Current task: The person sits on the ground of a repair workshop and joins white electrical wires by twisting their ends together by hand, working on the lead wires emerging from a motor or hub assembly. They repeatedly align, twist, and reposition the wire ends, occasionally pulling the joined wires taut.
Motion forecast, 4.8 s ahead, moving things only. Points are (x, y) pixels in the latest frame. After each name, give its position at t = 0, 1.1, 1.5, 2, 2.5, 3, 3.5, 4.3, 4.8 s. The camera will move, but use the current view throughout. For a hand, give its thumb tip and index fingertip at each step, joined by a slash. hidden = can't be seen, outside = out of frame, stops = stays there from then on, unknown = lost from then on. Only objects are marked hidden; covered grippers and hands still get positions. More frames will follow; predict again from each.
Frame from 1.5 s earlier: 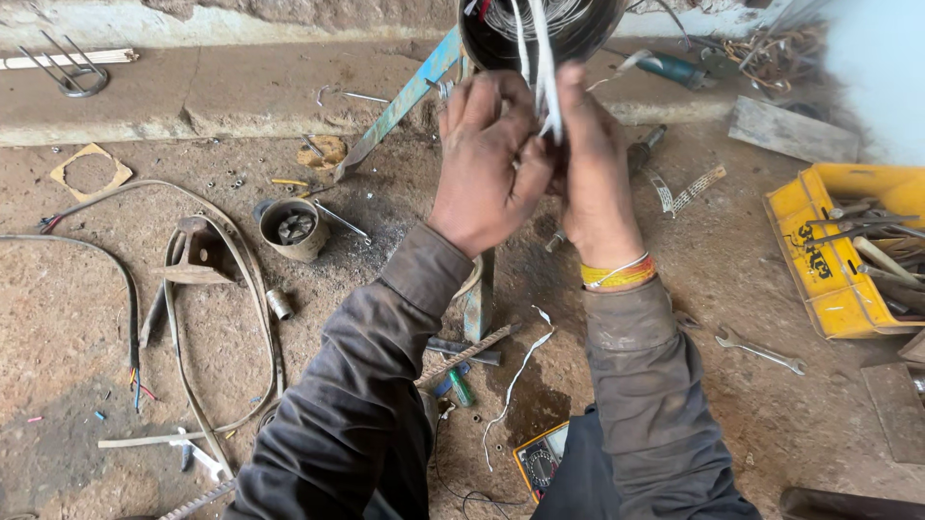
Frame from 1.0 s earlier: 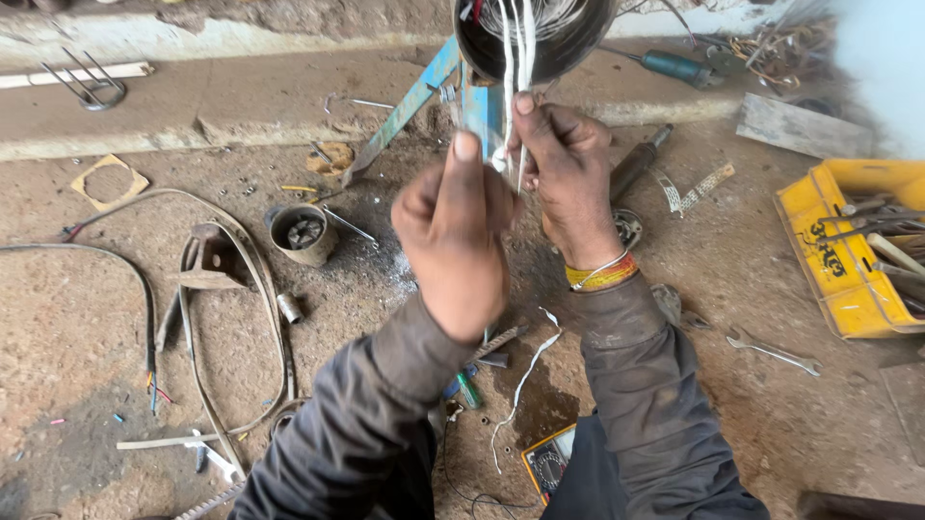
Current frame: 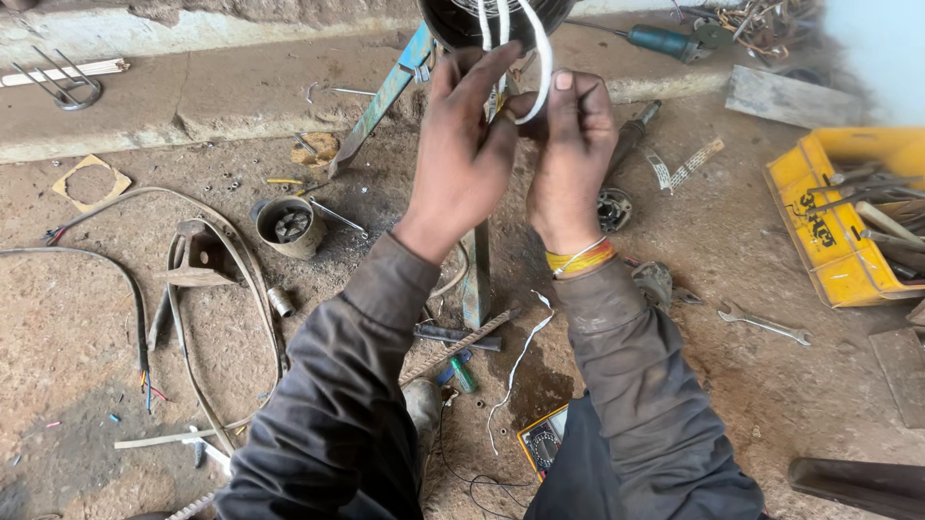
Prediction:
white-taped motor lead wires joined to a cable: (509, 79) (505, 66) (491, 78) (495, 66) (490, 75) (491, 91) (505, 81) (504, 80) (489, 85)
strip of white tape: hidden hidden (487, 113) (546, 93) hidden hidden hidden (502, 110) (519, 120)
left hand: (496, 125)/(507, 50) (511, 89)/(499, 92) (471, 118)/(481, 115) (468, 89)/(449, 52) (474, 142)/(508, 62) (474, 159)/(469, 157) (463, 139)/(453, 95) (502, 126)/(496, 130) (487, 163)/(478, 160)
right hand: (566, 81)/(547, 92) (545, 95)/(535, 64) (507, 111)/(530, 84) (517, 97)/(508, 108) (498, 93)/(492, 101) (483, 123)/(501, 92) (565, 87)/(527, 93) (523, 94)/(512, 74) (502, 118)/(491, 121)

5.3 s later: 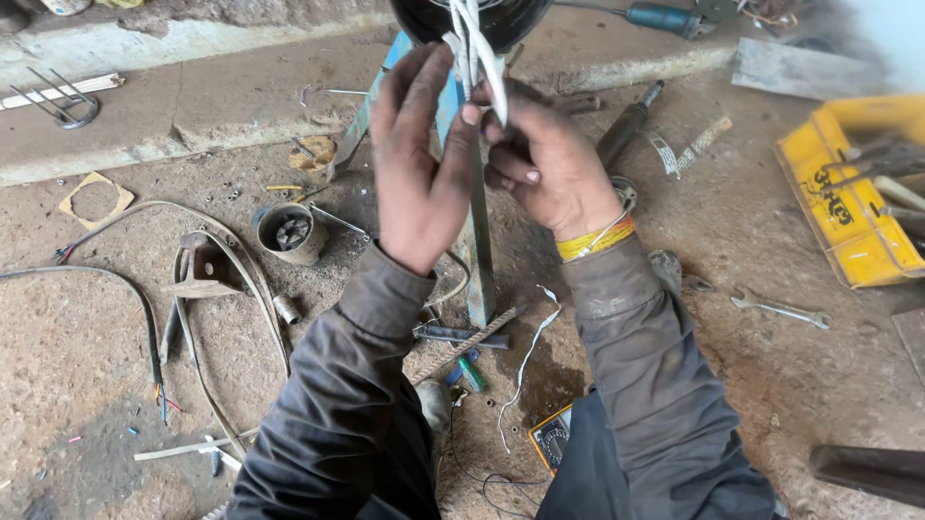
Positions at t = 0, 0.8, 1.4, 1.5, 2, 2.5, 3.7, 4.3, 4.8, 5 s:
white-taped motor lead wires joined to a cable: (480, 69) (477, 88) (463, 74) (486, 77) (486, 79) (480, 84) (449, 89) (478, 71) (472, 74) (478, 81)
strip of white tape: hidden hidden (515, 75) (354, 130) (376, 55) hidden (466, 134) (463, 132) (461, 131) (496, 163)
left hand: (462, 118)/(438, 65) (465, 140)/(462, 138) (386, 135)/(404, 156) (324, 118)/(355, 142) (422, 118)/(382, 61) (473, 134)/(467, 114) (427, 143)/(430, 190) (467, 129)/(453, 64) (481, 168)/(471, 183) (496, 219)/(478, 218)
right hand: (512, 99)/(488, 105) (512, 79)/(491, 77) (500, 101)/(483, 123) (526, 92)/(500, 111) (503, 94)/(494, 97) (506, 87)/(497, 99) (468, 121)/(461, 96) (512, 90)/(500, 100) (487, 108)/(478, 123) (496, 101)/(484, 118)

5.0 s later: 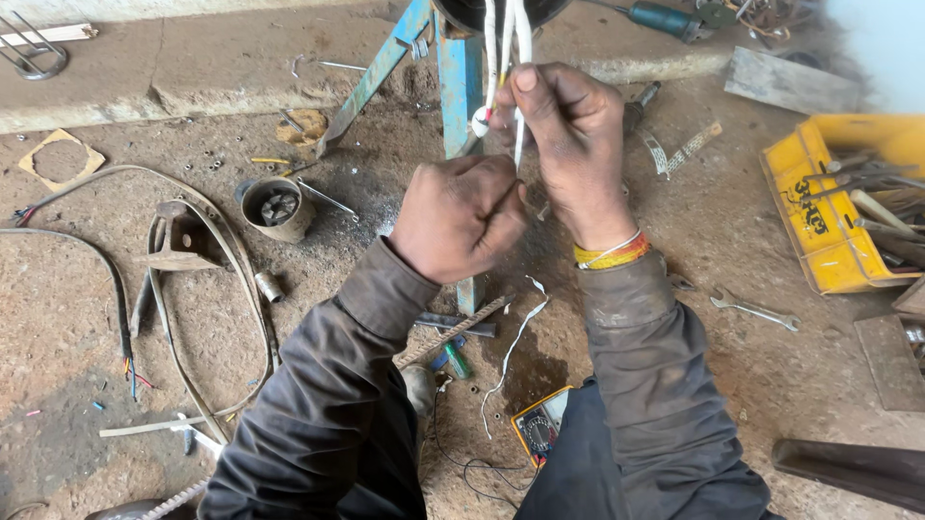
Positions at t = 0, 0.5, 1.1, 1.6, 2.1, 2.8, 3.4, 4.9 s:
white-taped motor lead wires joined to a cable: (507, 58) (520, 57) (514, 26) (490, 42) (495, 50) (499, 62) (521, 54) (506, 56)
strip of white tape: (519, 144) (455, 119) (475, 88) hidden hidden (503, 135) (506, 162) (437, 149)
left hand: (514, 202)/(495, 200) (527, 175)/(526, 128) (521, 158)/(537, 51) (460, 113)/(488, 56) (486, 104)/(504, 67) (498, 207)/(512, 176) (512, 108)/(502, 117) (502, 101)/(500, 105)
right hand: (525, 80)/(508, 97) (541, 124)/(522, 96) (534, 76)/(525, 71) (489, 85)/(506, 21) (503, 93)/outside (522, 117)/(526, 119) (554, 93)/(552, 93) (519, 148)/(521, 153)

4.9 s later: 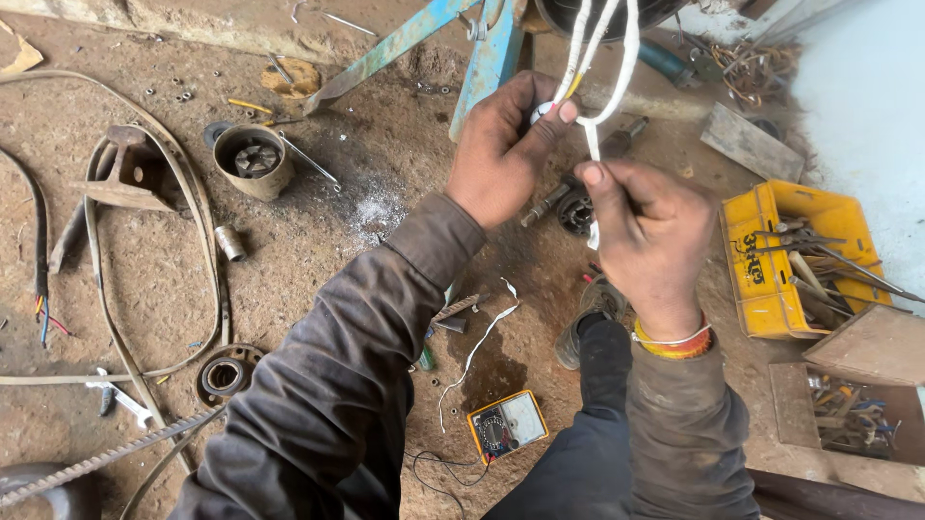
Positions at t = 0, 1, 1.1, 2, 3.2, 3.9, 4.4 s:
white-taped motor lead wires joined to a cable: (588, 65) (600, 60) (594, 53) (604, 62) (595, 77) (593, 48) (604, 28)
strip of white tape: (593, 150) (605, 96) (592, 88) (591, 71) (505, 259) (476, 341) (476, 341)
left hand: (573, 108)/(566, 112) (590, 103)/(587, 124) (592, 106)/(600, 118) (606, 127)/(619, 101) (583, 125)/(608, 91) (569, 128)/(570, 34) (571, 98)/(594, 50)
right hand: (590, 160)/(587, 165) (623, 81)/(615, 108) (603, 65)/(603, 95) (604, 100)/(627, 84) (551, 280)/(554, 255) (593, 112)/(586, 99) (603, 86)/(637, 89)

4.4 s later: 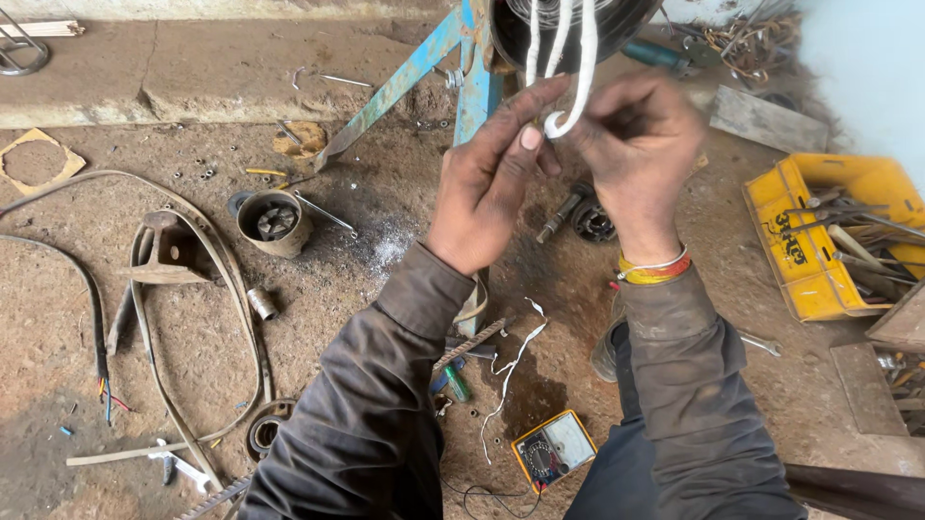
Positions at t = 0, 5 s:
white-taped motor lead wires joined to a cable: (564, 65) (550, 118)
right hand: (574, 114)/(607, 111) (562, 129)/(536, 129)

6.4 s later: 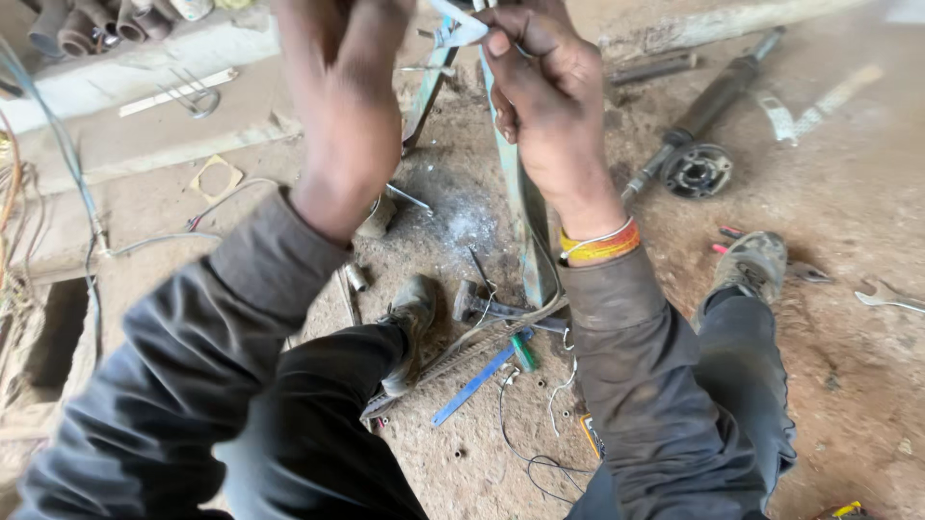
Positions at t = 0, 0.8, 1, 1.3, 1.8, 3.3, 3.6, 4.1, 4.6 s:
white-taped motor lead wires joined to a cable: (465, 20) (462, 19) (476, 3) outside outside outside outside outside outside
right hand: (493, 42)/(477, 24) (479, 42)/(470, 24) (474, 33)/(480, 5) (492, 16)/outside outside (511, 18)/(503, 12) (537, 10)/outside (515, 6)/outside (519, 26)/(516, 8)

